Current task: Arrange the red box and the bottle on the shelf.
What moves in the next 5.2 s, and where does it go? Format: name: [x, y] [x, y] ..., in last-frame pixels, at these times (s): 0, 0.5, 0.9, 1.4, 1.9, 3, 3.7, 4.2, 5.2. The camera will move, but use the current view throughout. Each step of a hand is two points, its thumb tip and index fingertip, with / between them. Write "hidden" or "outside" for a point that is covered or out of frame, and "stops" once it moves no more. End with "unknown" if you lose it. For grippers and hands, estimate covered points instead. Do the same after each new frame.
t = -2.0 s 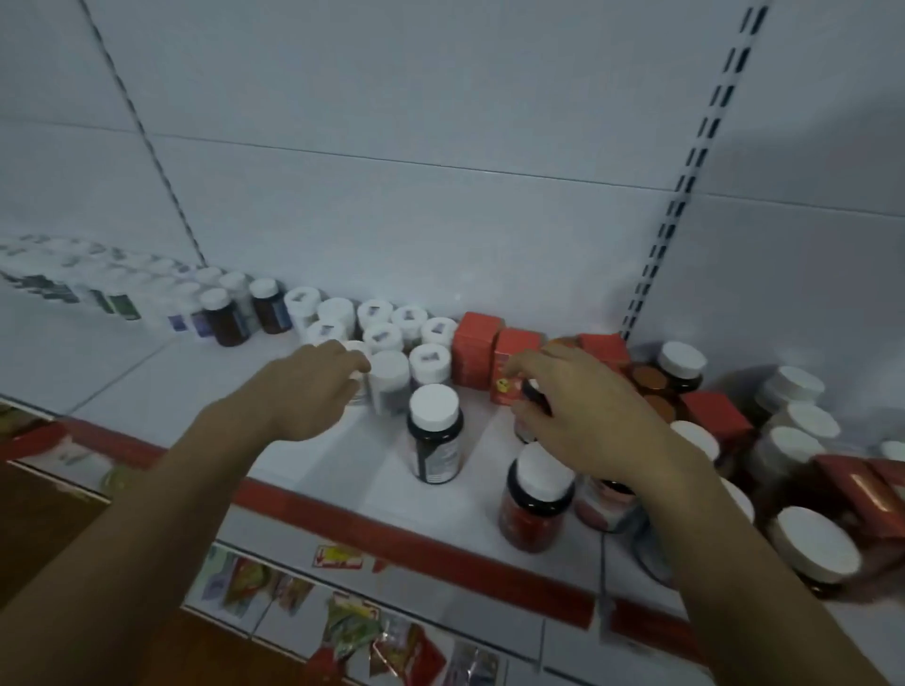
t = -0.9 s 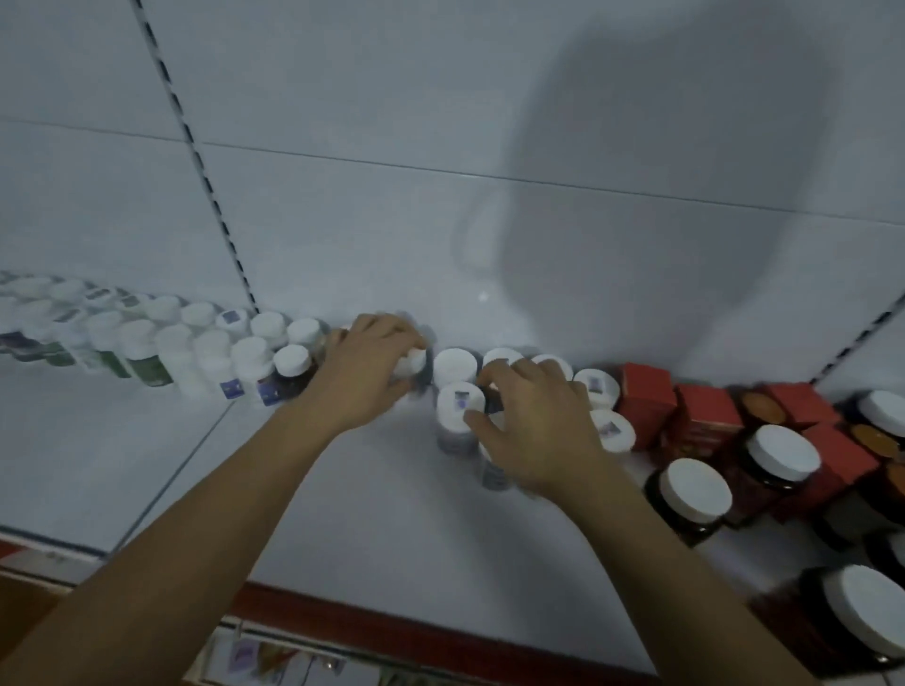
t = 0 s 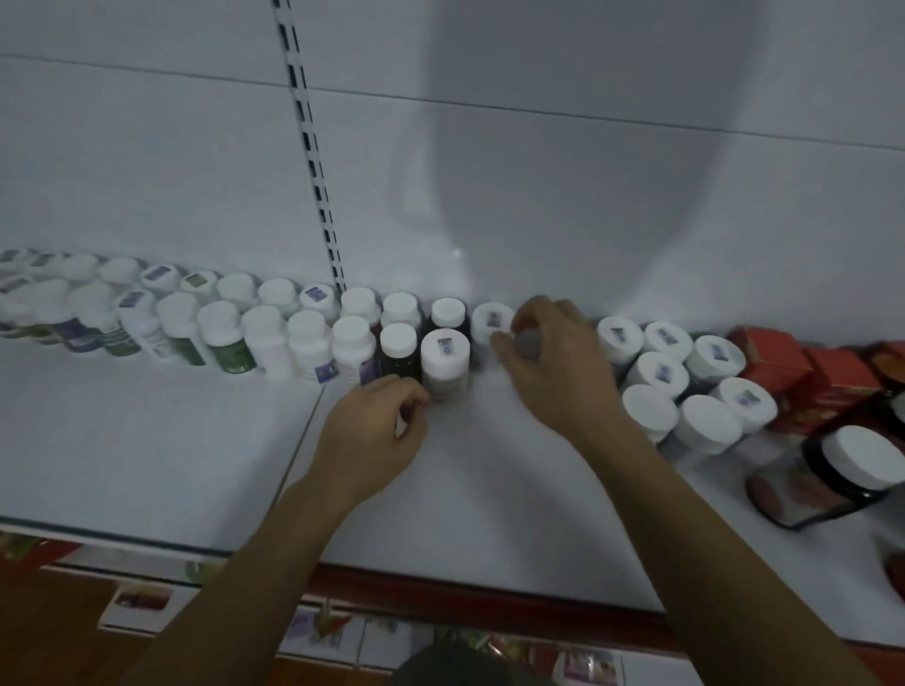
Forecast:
white jar: [526, 342] [510, 355] [492, 367] stops
white jar: [619, 339] [619, 339] [604, 335] [531, 333] [533, 325] stops
white jar: [666, 341] [666, 341] [666, 341] [666, 341] [661, 339] [585, 331] stops
white jar: [659, 375] [659, 375] [659, 375] [659, 375] [659, 375] [628, 338] [657, 344] [627, 348] [629, 335]
white jar: [648, 413] [648, 413] [648, 413] [648, 413] [648, 413] [548, 370] [539, 374] stops
white jar: [703, 430] [703, 430] [703, 430] [703, 430] [703, 430] [703, 430] [677, 412] [598, 376] hidden
white jar: [744, 405] [744, 405] [744, 405] [744, 405] [744, 405] [744, 405] [744, 405] [744, 405] [687, 387]
white jar: [714, 359] [714, 359] [714, 359] [714, 359] [714, 359] [714, 359] [714, 359] [714, 359] [699, 370]
left hand: [416, 414]/[423, 409] [452, 436]/[464, 412] [453, 434]/[470, 413] [454, 433]/[474, 407] [602, 457]/[602, 407] [544, 394]/[551, 362] [714, 431]/[686, 406] [617, 390]/[613, 366] [697, 415]/[680, 378]
right hand: [493, 339]/[515, 330] [494, 384]/[511, 315] [577, 342]/[594, 305] [536, 357]/[548, 334] [697, 373]/[660, 347] [615, 358]/[617, 320] [665, 355]/[676, 330] [655, 359]/[652, 340] [703, 354]/[712, 332]

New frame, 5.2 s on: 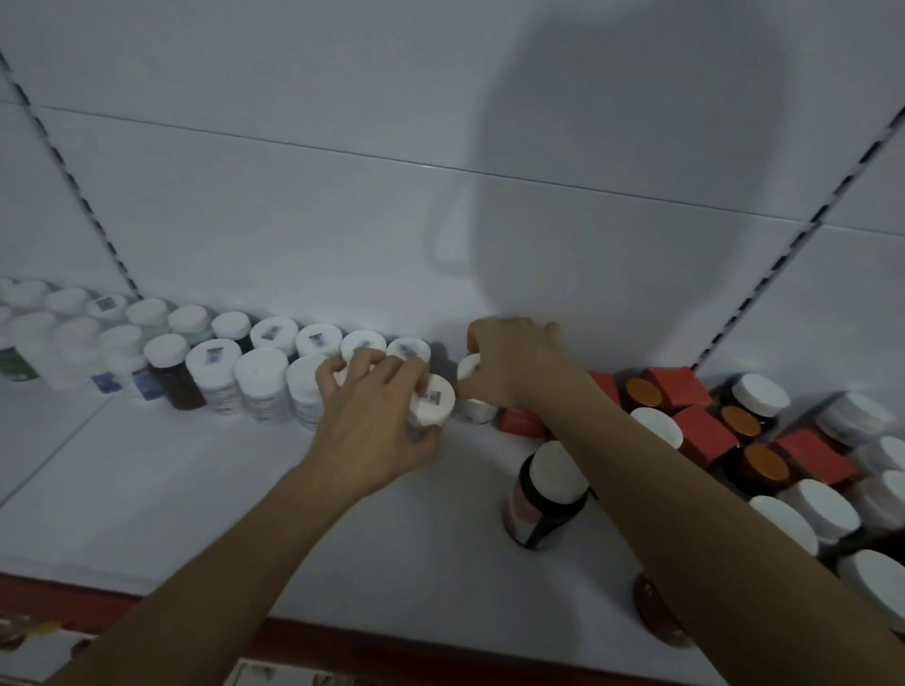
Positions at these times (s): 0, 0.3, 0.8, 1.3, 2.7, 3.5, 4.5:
white jar: [431, 402] [410, 400] [405, 402] [403, 402] [409, 396] stops
white jar: [474, 389] [451, 374] [448, 363] stops
small red box: [604, 386] [604, 386] [604, 386] [604, 386] [546, 395] [466, 419] [468, 431]
small red box: [587, 403] [587, 403] [587, 403] [587, 403] [583, 408] [507, 379] hidden
left hand: [439, 430]/[422, 393] [413, 422]/[406, 393] [372, 411]/[367, 370] [319, 412]/[325, 372] [541, 405]/[565, 351] [458, 429]/[487, 377] [552, 402]/[592, 361]
right hand: [460, 372]/[479, 351] [454, 371]/[468, 354] [427, 407]/[428, 380] [415, 422]/[421, 388] [580, 414]/[587, 379] [503, 381]/[514, 352] [680, 391]/[681, 368]

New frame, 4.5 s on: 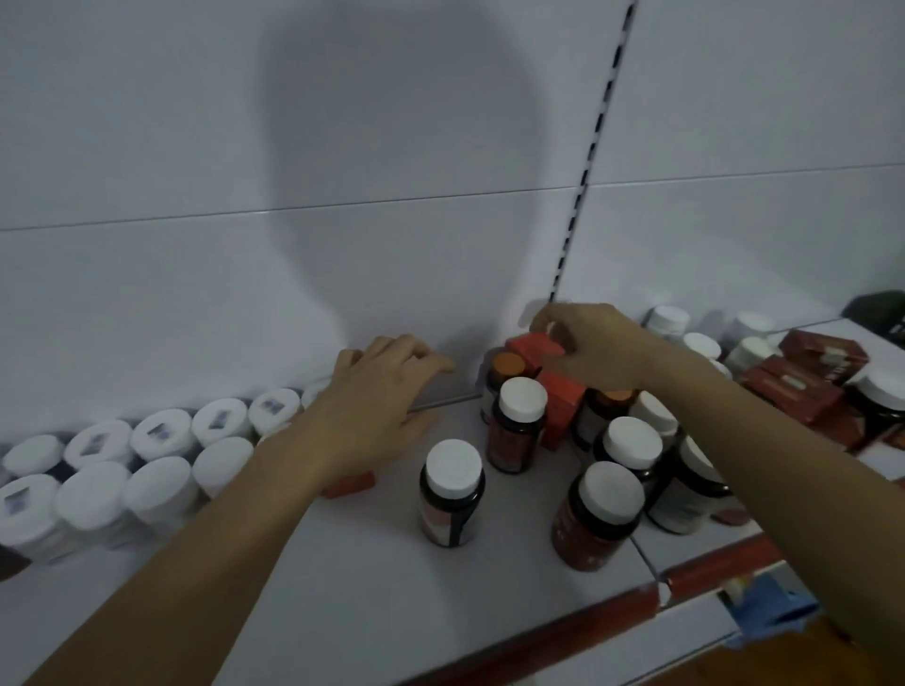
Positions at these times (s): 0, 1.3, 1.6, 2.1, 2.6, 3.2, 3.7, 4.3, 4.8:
small red box: [349, 482] [349, 482] [349, 482] [349, 482] [349, 482] [355, 452] [172, 415] [375, 378] [425, 382]
small red box: hidden hidden [396, 401] [398, 419] [458, 411] [448, 415] [448, 415] [453, 404] [467, 402]
dark bottle with orange cap: [503, 378] [503, 378] [503, 378] [507, 358] [512, 322] [390, 347] [340, 450] stops
left hand: [432, 405]/[455, 355] [543, 362]/[563, 336] [467, 343]/[475, 330] [390, 406]/[423, 365] [464, 409]/[484, 379] [348, 470]/[373, 405] [171, 404]/[176, 336] [391, 378]/[399, 330] [426, 378]/[435, 339]
right hand: [537, 355]/[532, 334] [604, 342]/[588, 338] [540, 354]/[519, 343] [513, 360]/[488, 345] [519, 304]/[494, 282] [391, 326]/[368, 306] [341, 447]/[320, 426] [455, 410]/[429, 353] [462, 416]/[457, 368]

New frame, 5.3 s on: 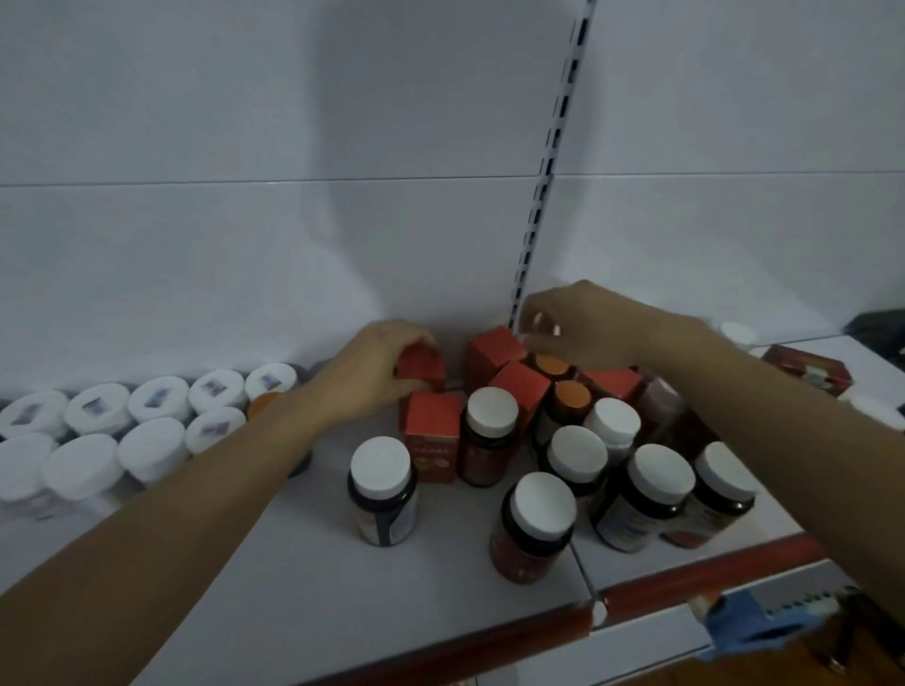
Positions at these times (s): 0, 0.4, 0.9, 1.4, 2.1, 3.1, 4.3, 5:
small red box: [420, 369] [429, 378] [429, 378] [429, 378] hidden [390, 384] [367, 362] [367, 362]
small red box: [433, 436] [433, 436] [433, 436] [433, 436] [433, 436] [433, 436] [396, 403] [372, 409]
dark bottle with orange cap: [550, 366] [550, 366] [555, 353] [371, 305] [277, 394] [319, 418] stops
dark bottle with orange cap: [564, 407] [566, 397] [592, 371] [478, 296] hidden hidden hidden hidden
left hand: [427, 390]/[434, 353] [510, 353]/[527, 329] [562, 368]/[576, 348] [358, 252]/[379, 246] [293, 346]/[319, 336] [319, 423]/[333, 366] [326, 424]/[339, 362] [321, 422]/[340, 359]
right hand: [519, 338]/[522, 332] [560, 406]/[577, 369] [599, 362]/[610, 327] [484, 265]/[476, 241] [338, 377]/[323, 332] [380, 390]/[399, 355] [388, 427]/[384, 380] [398, 398]/[392, 330]

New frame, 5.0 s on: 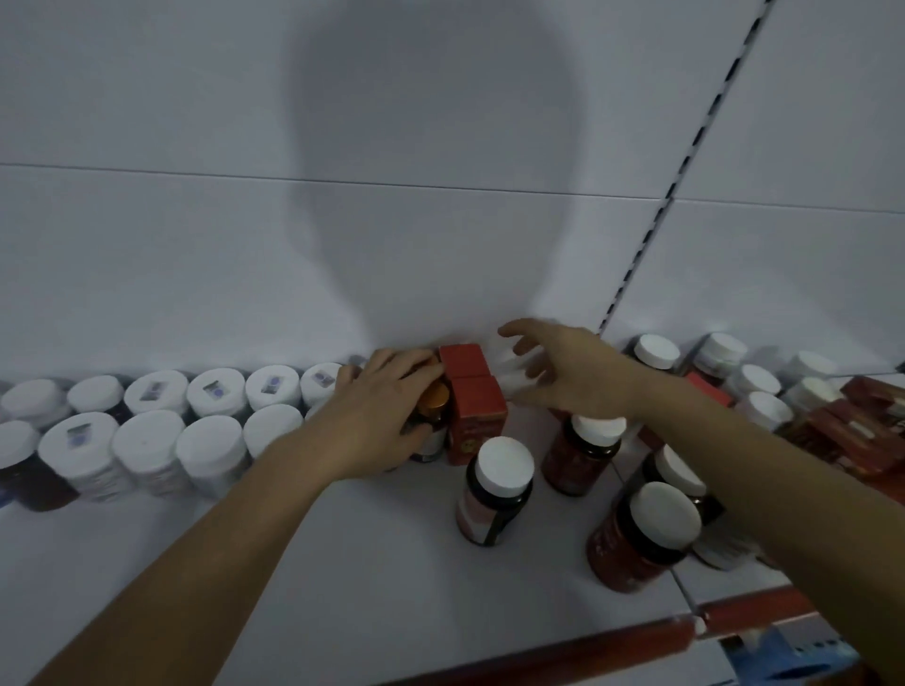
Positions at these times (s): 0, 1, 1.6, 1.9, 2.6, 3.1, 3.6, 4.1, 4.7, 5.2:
small red box: hidden hidden [531, 389] [570, 367] [570, 367] [521, 358] [523, 359] [518, 359] stops
small red box: hidden [668, 397] [581, 322] [585, 315] [556, 378] [539, 394] stops
small red box: [707, 389] [707, 389] [707, 389] [707, 389] [707, 389] [707, 389] [707, 389] [690, 399] [576, 372] [548, 378]
left hand: [430, 419]/[448, 360] [635, 408]/[623, 377] [529, 315]/[491, 288] [550, 313]/[532, 279] [503, 417]/[509, 378] [498, 419]/[494, 379] [489, 414]/[492, 385] [569, 374]/[558, 345] [494, 391]/[504, 370] [497, 377]/[511, 373]
right hand: [507, 401]/[498, 335] [606, 371]/[575, 342] [507, 384]/[500, 337] [558, 358]/[542, 273] [556, 404]/[539, 350] [544, 426]/[523, 342] [549, 432]/[523, 347] [672, 409]/[704, 381] [572, 372]/[557, 333] [559, 380]/[567, 358]

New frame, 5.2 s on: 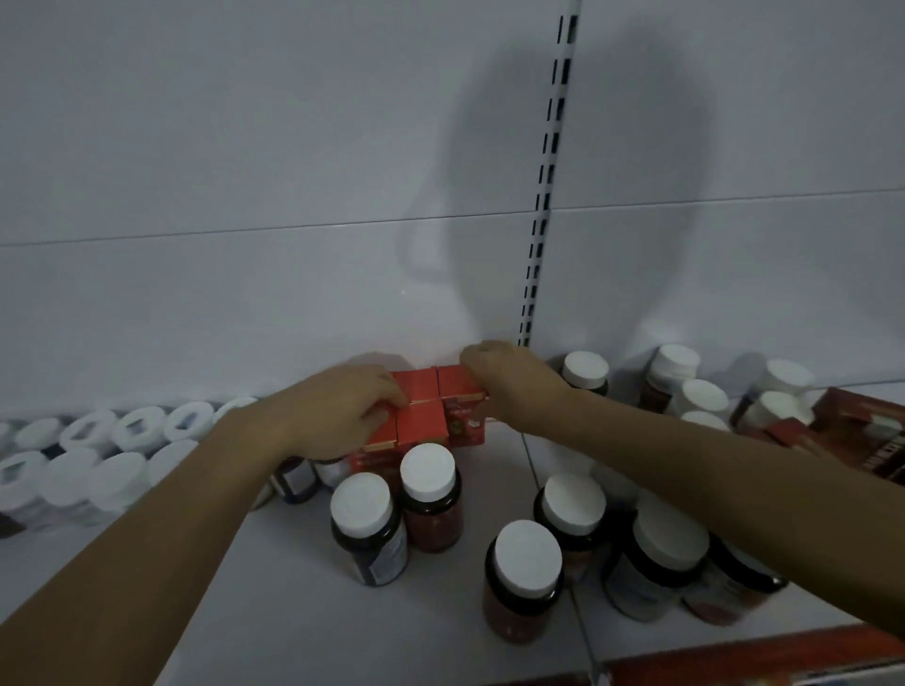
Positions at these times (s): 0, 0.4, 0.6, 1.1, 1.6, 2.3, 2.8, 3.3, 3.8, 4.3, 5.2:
white bottle with red label: hidden [682, 452] [682, 452] [682, 452] [682, 452] [629, 394] [475, 412] [471, 435] [468, 451] stops
white bottle with red label: [699, 399] [699, 399] [699, 399] [699, 399] [705, 404] [727, 349] [546, 354] [503, 394] [506, 410] stops
white bottle with red label: [669, 373] [669, 373] [669, 373] [669, 373] [669, 373] [669, 373] [669, 373] [669, 373] [660, 392] [690, 356] [893, 267]
white bottle with red label: [775, 412] [775, 412] [775, 412] [775, 412] [775, 412] [775, 412] [775, 412] [775, 412] [775, 412] [775, 412] [778, 317]
left hand: [387, 406]/[411, 400] [447, 373]/[463, 372] [538, 372]/[561, 365] [630, 375]/[641, 356] [655, 400]/[666, 380] [651, 373]/[677, 332] [489, 393]/[511, 365] [474, 428]/[500, 393] [528, 392]/[547, 360] [634, 370]/[647, 360] [780, 299]/[809, 264]
right hand: [477, 405]/[479, 382] [544, 377]/[536, 352] [697, 365]/[671, 359] [824, 402]/[792, 388] [723, 410]/[678, 405] [747, 315]/[723, 290] [548, 343]/[538, 306] [524, 393]/[495, 343] [651, 374]/[634, 342] [703, 357]/[697, 313] outside

